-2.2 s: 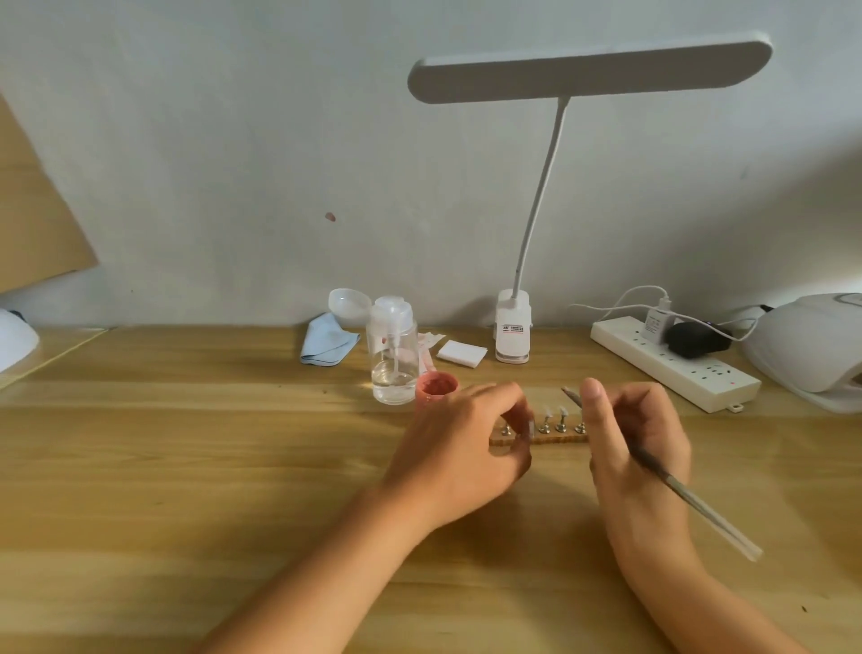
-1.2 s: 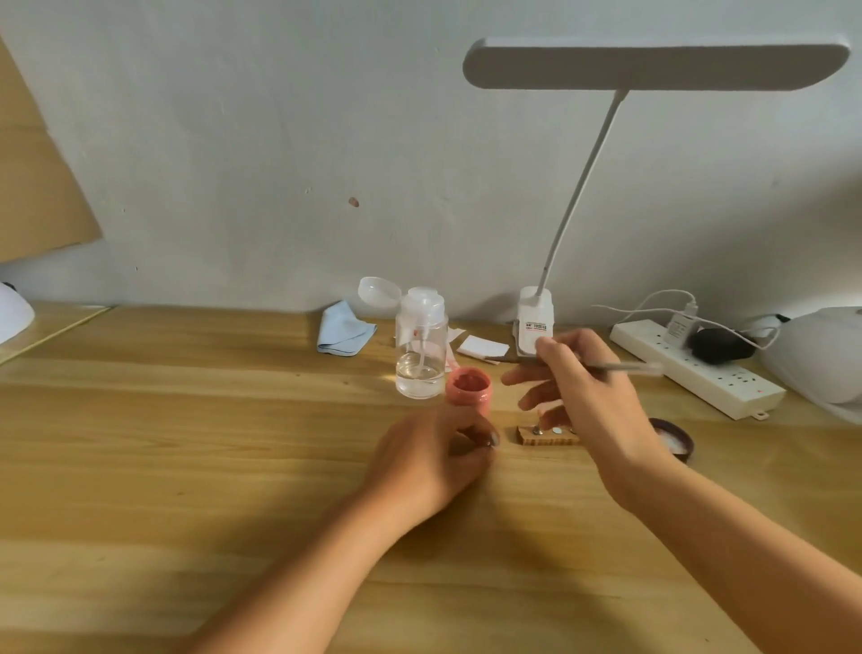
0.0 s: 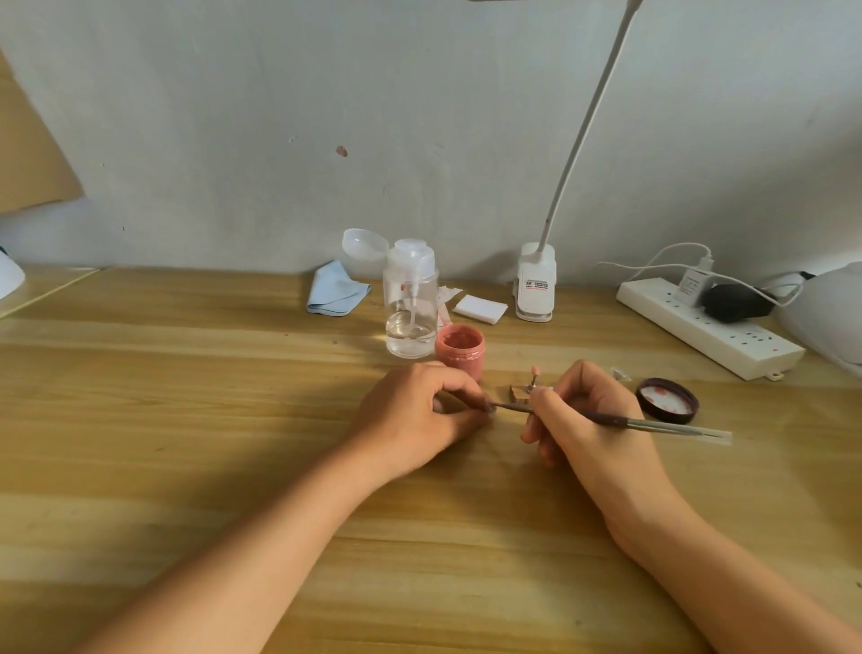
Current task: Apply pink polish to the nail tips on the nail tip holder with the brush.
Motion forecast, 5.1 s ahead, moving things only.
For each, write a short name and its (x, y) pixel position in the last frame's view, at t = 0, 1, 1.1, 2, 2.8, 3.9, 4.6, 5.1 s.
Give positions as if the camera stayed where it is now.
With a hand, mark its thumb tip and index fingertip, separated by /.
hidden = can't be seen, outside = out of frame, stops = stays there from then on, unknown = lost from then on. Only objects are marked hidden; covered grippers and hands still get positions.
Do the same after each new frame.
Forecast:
thin nail art brush: (610, 421) (582, 389) (570, 382) (549, 409) (559, 389) (604, 424) stops
nail tip on small metal stand: (489, 407) (472, 379) (471, 384) (479, 406) (463, 388) (484, 405) stops
small pink polish jar: (461, 349) (461, 349) (460, 349) (477, 361) (465, 354) stops
left hand: (495, 416)/(492, 414) (471, 380)/(475, 367) (474, 390)/(480, 377) (476, 410)/(480, 408) (458, 393)/(467, 384) (484, 416)/(486, 408) stops
right hand: (535, 390)/(551, 410) (549, 365)/(540, 364) (557, 365)/(526, 353) (514, 388)/(508, 381) (541, 373)/(520, 364) (519, 387)/(539, 407) (515, 394)/(537, 406) (514, 392)/(537, 397)

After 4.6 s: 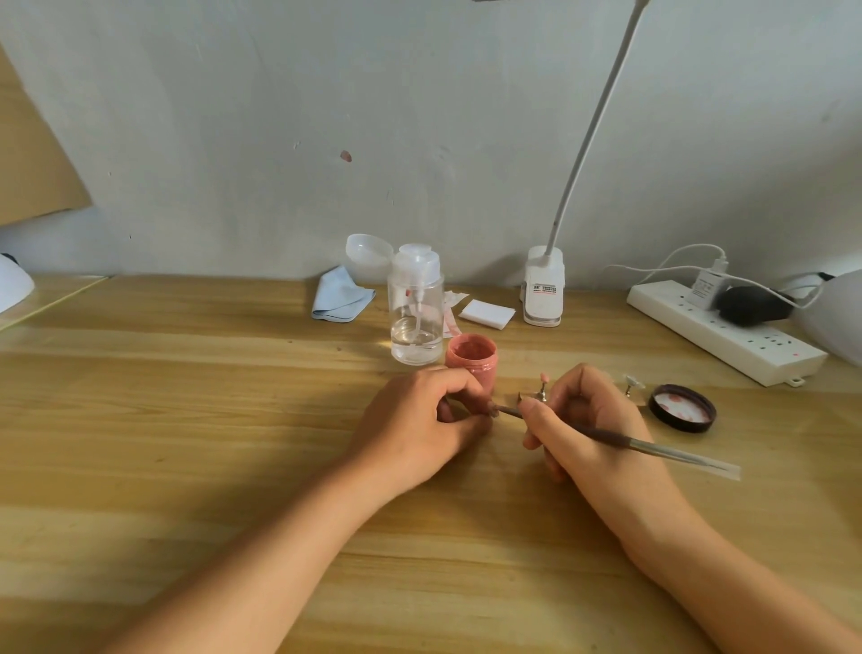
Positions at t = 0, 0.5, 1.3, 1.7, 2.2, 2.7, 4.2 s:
thin nail art brush: (616, 440) (618, 439) (617, 441) (622, 441) (626, 441) (640, 427) (632, 435)
right hand: (523, 402)/(546, 414) (523, 400)/(547, 405) (524, 401)/(552, 406) (526, 398)/(554, 407) (526, 400)/(550, 405) (548, 385)/(567, 411) (535, 398)/(555, 412)

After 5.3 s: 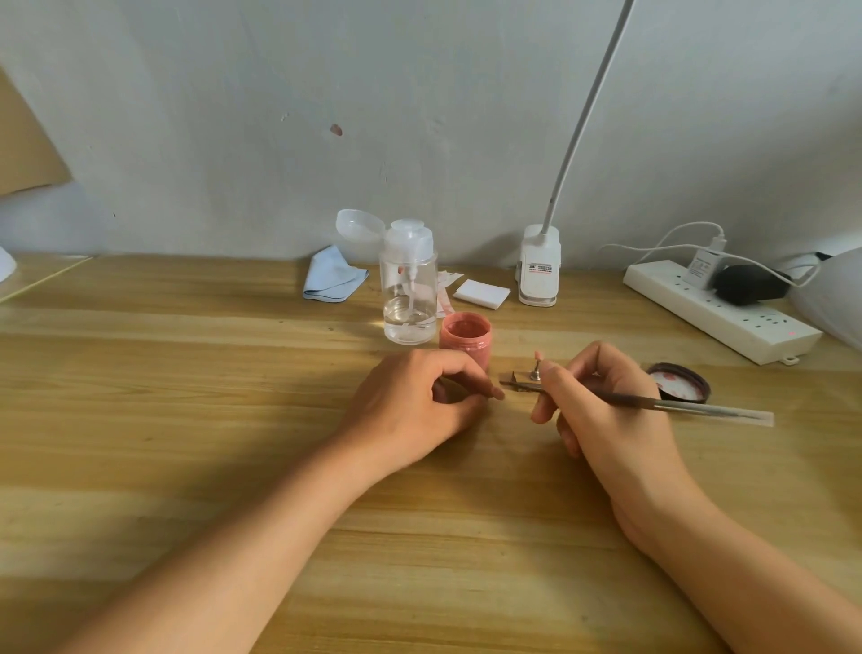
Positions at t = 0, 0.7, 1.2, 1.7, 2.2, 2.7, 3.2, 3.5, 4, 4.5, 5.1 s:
thin nail art brush: (637, 402) (625, 410) (628, 409) (635, 409) (633, 410) (628, 410) (634, 410) (644, 402) (628, 401) (623, 404) (610, 407)
right hand: (541, 364)/(563, 391) (524, 375)/(544, 393) (528, 374)/(547, 393) (535, 374)/(554, 393) (532, 378)/(551, 393) (532, 380)/(551, 392) (535, 378)/(554, 393) (552, 344)/(566, 380) (545, 354)/(565, 387) (538, 356)/(559, 391) (532, 367)/(549, 392)

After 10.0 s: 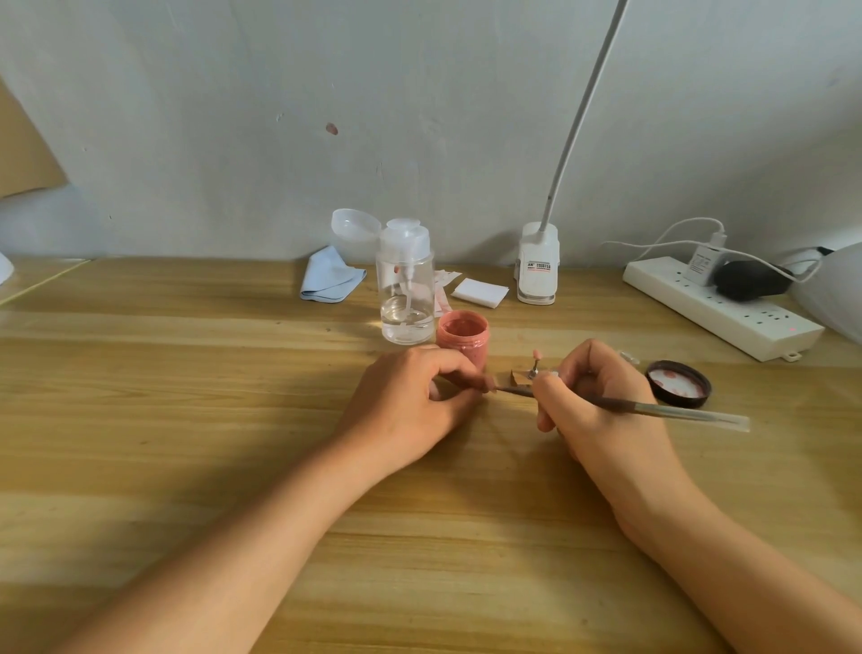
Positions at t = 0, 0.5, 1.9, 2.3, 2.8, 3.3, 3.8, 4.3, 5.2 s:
thin nail art brush: (620, 406) (594, 338) (614, 406) (610, 407) (613, 407) (615, 409) (615, 410) (616, 414) (616, 406)
right hand: (535, 374)/(554, 387) (542, 314)/(541, 319) (532, 367)/(549, 393) (527, 370)/(543, 398) (530, 372)/(547, 399) (530, 376)/(547, 399) (529, 379)/(546, 396) (528, 381)/(549, 396) (535, 362)/(552, 392)

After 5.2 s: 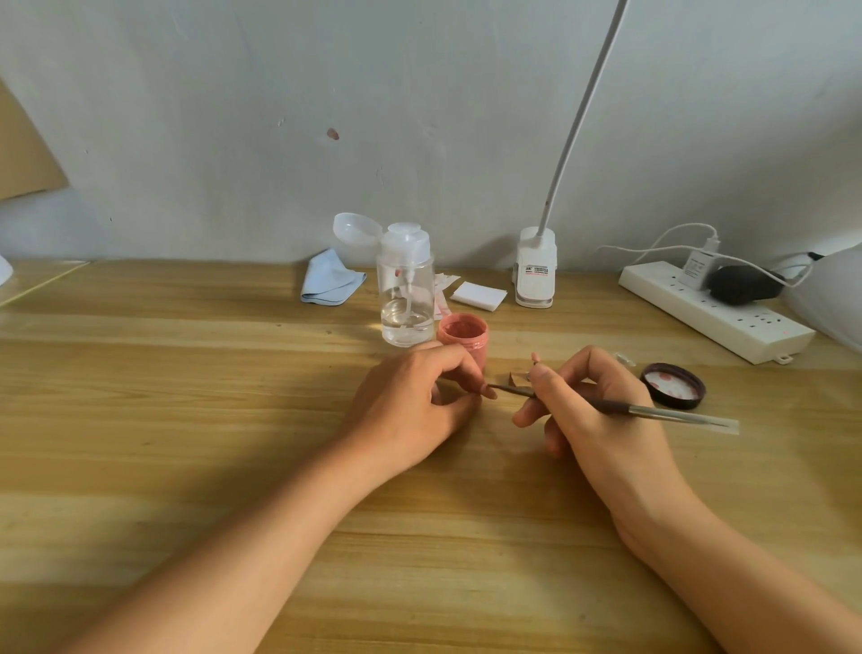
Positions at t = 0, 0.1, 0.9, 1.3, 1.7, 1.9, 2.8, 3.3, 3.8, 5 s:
thin nail art brush: (613, 407) (619, 404) (617, 408) (612, 410) (610, 415) (616, 414) (610, 410) (615, 409) (609, 412) (654, 401)
right hand: (534, 364)/(550, 393) (538, 362)/(554, 391) (538, 373)/(554, 394) (527, 375)/(544, 396) (523, 379)/(542, 396) (530, 377)/(549, 391) (531, 373)/(551, 396) (534, 373)/(552, 398) (527, 374)/(546, 399) (579, 323)/(559, 331)

